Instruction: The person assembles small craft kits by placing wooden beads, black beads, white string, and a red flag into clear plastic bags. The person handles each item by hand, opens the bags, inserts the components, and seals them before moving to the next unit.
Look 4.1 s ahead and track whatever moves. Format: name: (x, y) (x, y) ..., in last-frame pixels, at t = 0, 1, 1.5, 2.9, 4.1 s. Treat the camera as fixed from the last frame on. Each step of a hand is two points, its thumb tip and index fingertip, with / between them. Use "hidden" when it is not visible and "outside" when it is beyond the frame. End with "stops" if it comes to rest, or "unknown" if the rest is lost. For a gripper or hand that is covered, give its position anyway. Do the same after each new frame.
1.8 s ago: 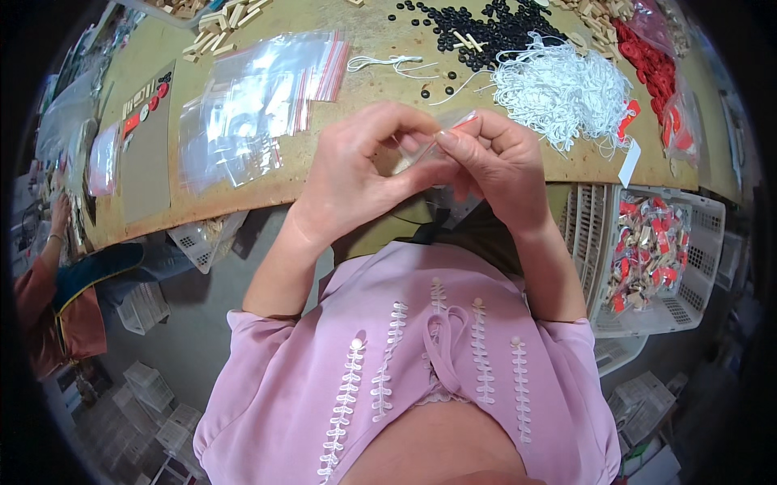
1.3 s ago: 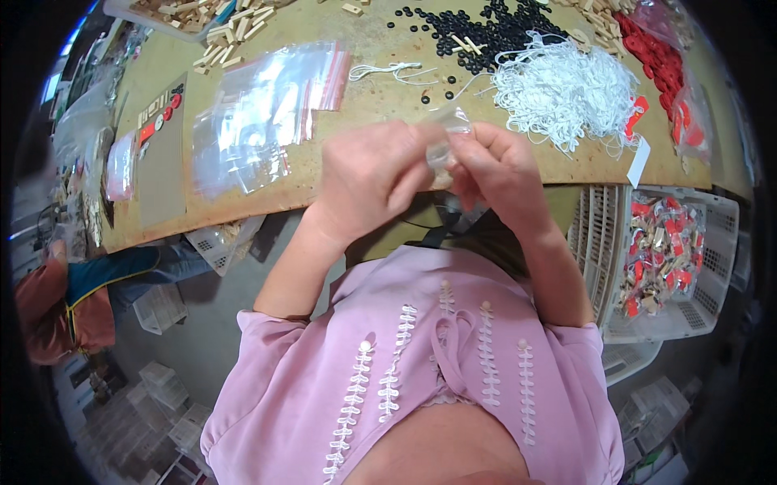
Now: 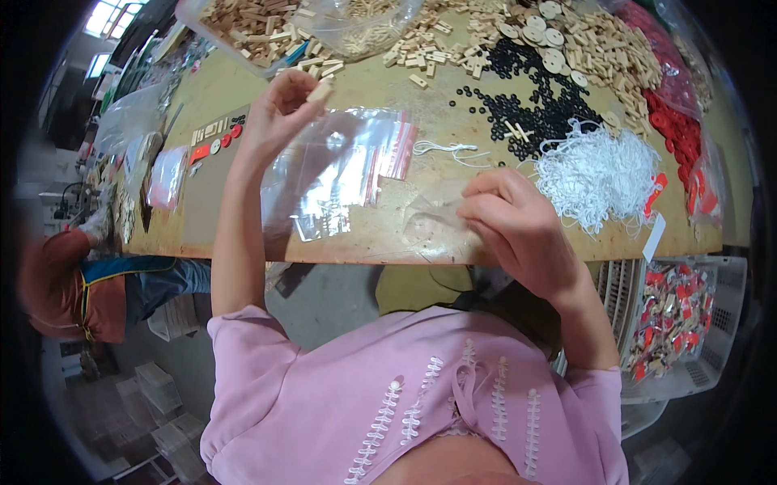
small clear zip bag: (435, 224) (474, 236) (482, 231) (499, 262) (518, 226)
few wooden blocks: (319, 93) (406, 98) (468, 109) (501, 264) (517, 231)
left hand: (322, 101)/(318, 89) (414, 61)/(413, 52) (472, 107)/(478, 110) (498, 127)/(495, 120) (498, 134)/(495, 125)
right hand: (479, 219)/(470, 211) (505, 245)/(495, 237) (508, 234)/(503, 223) (519, 269)/(517, 260) (546, 221)/(546, 215)

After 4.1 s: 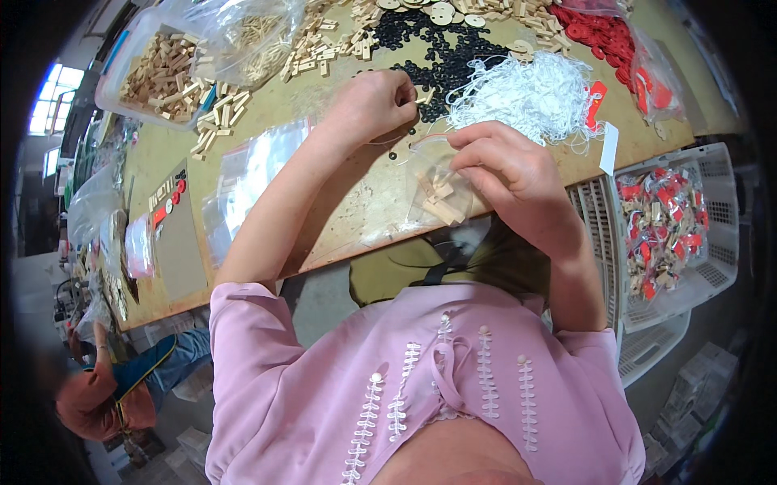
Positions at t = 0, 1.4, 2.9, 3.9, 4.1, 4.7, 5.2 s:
small clear zip bag: (437, 186) (452, 201) (433, 216) (436, 188) (414, 139) (417, 157) (457, 156)
handful of black beads: hidden hidden (395, 73) (373, 67) (376, 61) (431, 127) (468, 180)
few wooden blocks: (438, 190) (454, 208) (434, 220) (437, 193) (440, 188) (450, 176) (457, 166)
left hand: (408, 104)/(404, 97) (422, 67)/(421, 65) (373, 62)/(411, 48) (349, 45)/(388, 41) (333, 28)/(389, 30) (364, 54)/(444, 79) (316, 48)/(314, 31)
right hand: (466, 170)/(462, 164) (481, 188)/(476, 183) (462, 202)/(453, 192) (463, 176)/(455, 167) (437, 148)/(431, 132) (430, 160)/(422, 138) (485, 154)/(479, 146)

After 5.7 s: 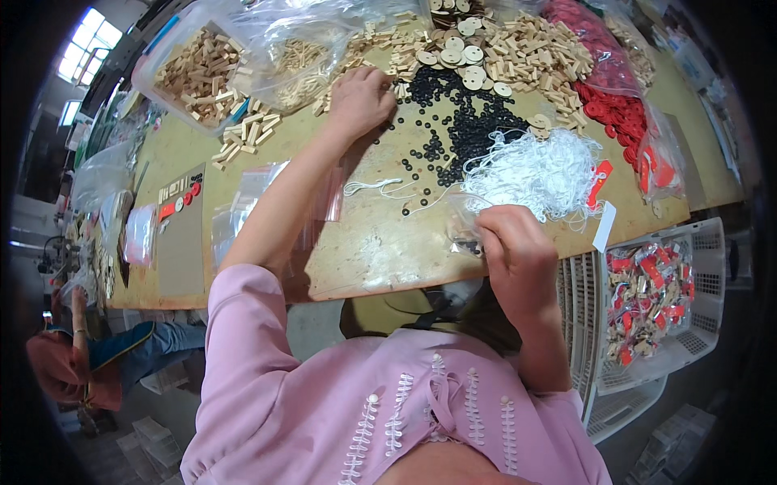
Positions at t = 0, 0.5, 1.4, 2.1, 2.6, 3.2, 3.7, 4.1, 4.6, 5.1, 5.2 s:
small clear zip bag: (465, 230) (466, 227) (461, 239) (470, 240) (481, 240) (469, 208) (472, 200) (471, 211) (491, 194) (497, 227) (497, 227)
handful of black beads: (467, 246) (471, 245) (462, 248) (471, 254) (483, 256) (468, 229) (466, 227) (465, 239) (483, 218) (499, 246) (499, 245)
few wooden blocks: hidden hidden hidden hidden hidden (461, 220) (464, 209) (463, 220) (483, 206) (495, 239) (495, 236)
handful of thin wooden sticks: hidden hidden (307, 47) (350, 88) (389, 99) (371, 106) stops
left hand: (390, 93)/(387, 79) (311, 52)/(308, 45) (319, 50)/(305, 41) (351, 55)/(353, 61) (392, 98)/(386, 88) (423, 169)/(432, 122) (461, 225)/(477, 212) (454, 235)/(483, 206) (419, 168)/(425, 163) (446, 113)/(449, 102) (458, 89)/(458, 76)
right hand: (488, 227)/(484, 221) (489, 229)/(487, 220) (479, 246)/(476, 237) (491, 249)/(487, 241) (501, 244)/(498, 237) (498, 194)/(491, 191) (506, 176)/(502, 172) (512, 187)/(505, 175) (518, 179)/(514, 175) (521, 203)/(517, 201) (521, 207)/(517, 205)

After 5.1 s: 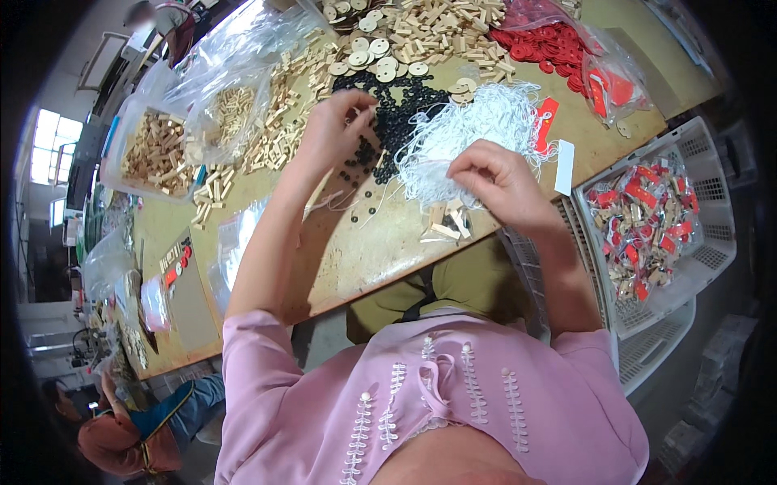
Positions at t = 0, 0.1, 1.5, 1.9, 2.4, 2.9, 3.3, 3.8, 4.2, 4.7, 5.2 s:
small clear zip bag: (442, 206) (442, 206) (456, 191) (457, 195) (450, 200) (440, 203) (418, 200) (403, 200) (407, 217) (436, 210) (445, 190)
round wooden disc: hidden (382, 74) (455, 203) (455, 205) (450, 207) (438, 211) (417, 210) hidden hidden hidden hidden
handful of wooden blocks: hidden hidden hidden (433, 56) (417, 68) (419, 84) (405, 108) (400, 180) (404, 228) (436, 218) (445, 197)
single wooden block: hidden hidden hidden hidden hidden hidden hidden hidden hidden (447, 67) (452, 155)
left hand: (370, 114)/(370, 102) (377, 85)/(373, 72) (441, 64)/(436, 46) (436, 39)/(440, 44) (417, 60)/(433, 61) (379, 59)/(433, 61) (363, 68)/(422, 82) (351, 82)/(413, 112) (398, 79)/(406, 78) (449, 73)/(443, 64) (439, 164)/(439, 148)
right hand: (459, 175)/(455, 174) (460, 179)/(455, 178) (481, 202)/(477, 195) (482, 201)/(478, 196) (480, 202)/(478, 192) (469, 203)/(463, 197) (440, 198)/(436, 194) (424, 203)/(418, 195) (443, 224)/(434, 218) (459, 221)/(454, 212) (471, 201)/(463, 191)

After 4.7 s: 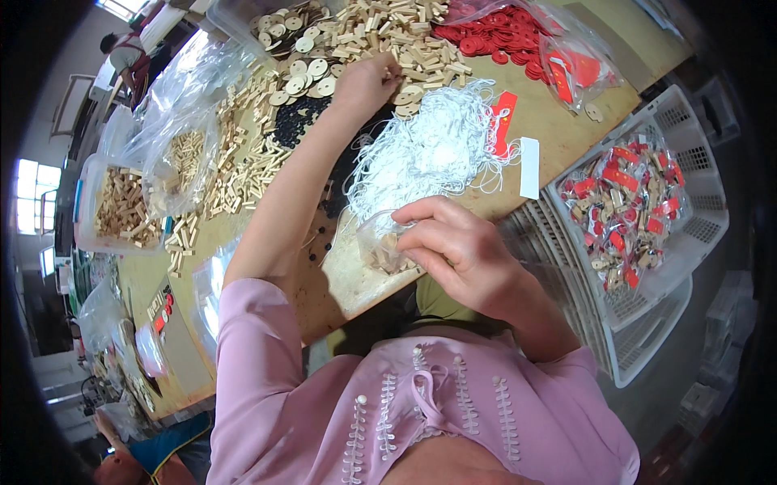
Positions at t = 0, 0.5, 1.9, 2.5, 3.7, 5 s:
small clear zip bag: (385, 244) (391, 221) (339, 251) (348, 238) (339, 231) (339, 241)
handful of wooden blocks: (386, 252) (392, 229) hidden hidden hidden hidden
single wooden block: (393, 75) (391, 185) (339, 253) hidden hidden hidden
red plastic discs: hidden hidden (538, 59) (384, 172) (348, 242) (346, 240)
left hand: (396, 81)/(389, 72) (378, 197)/(376, 179) (340, 277)/(334, 262) (354, 266)/(350, 259) (336, 243)/(334, 232) (333, 249)/(332, 238)
right hand: (413, 251)/(404, 244) (422, 228)/(410, 221) (537, 67)/(544, 62) (394, 176)/(374, 153) (542, 192)/(547, 177) (556, 154)/(555, 145)

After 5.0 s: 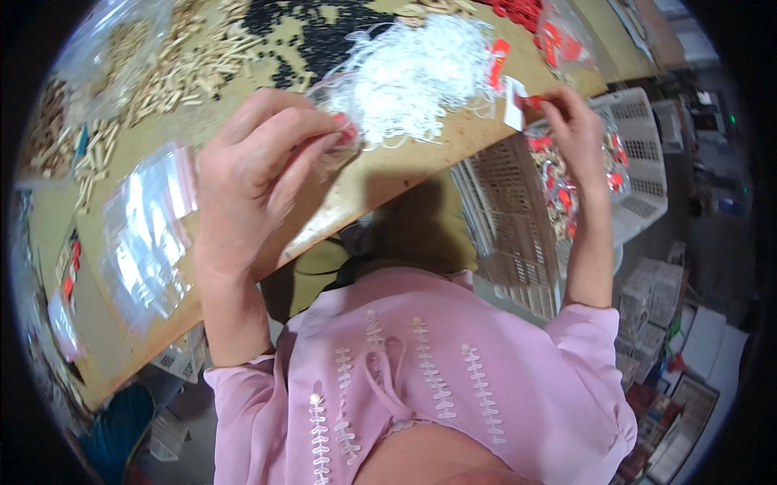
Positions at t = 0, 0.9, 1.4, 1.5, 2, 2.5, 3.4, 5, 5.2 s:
small clear zip bag: (334, 127) (329, 154) (330, 163) (328, 167) (325, 163) (325, 159) (330, 154) (340, 140) (339, 132)
red flag with white back: (516, 104) (366, 117) (340, 159) (336, 163) (341, 152) (338, 151) (339, 148) (344, 139) (343, 131)
left hand: (322, 139)/(327, 121) (338, 160)/(343, 148) (321, 152)/(336, 134) (319, 149)/(332, 131) (320, 144)/(319, 130) (319, 138)/(315, 127) (323, 132)/(310, 128) (354, 165)/(341, 132) (348, 152)/(334, 131)
right hand: (540, 101)/(539, 94) (423, 83)/(392, 73) (365, 108)/(352, 106) (360, 111)/(351, 108) (357, 107)/(352, 102) (356, 116)/(352, 118) (357, 136)/(363, 118) (380, 106)/(378, 115) (373, 107)/(377, 107)

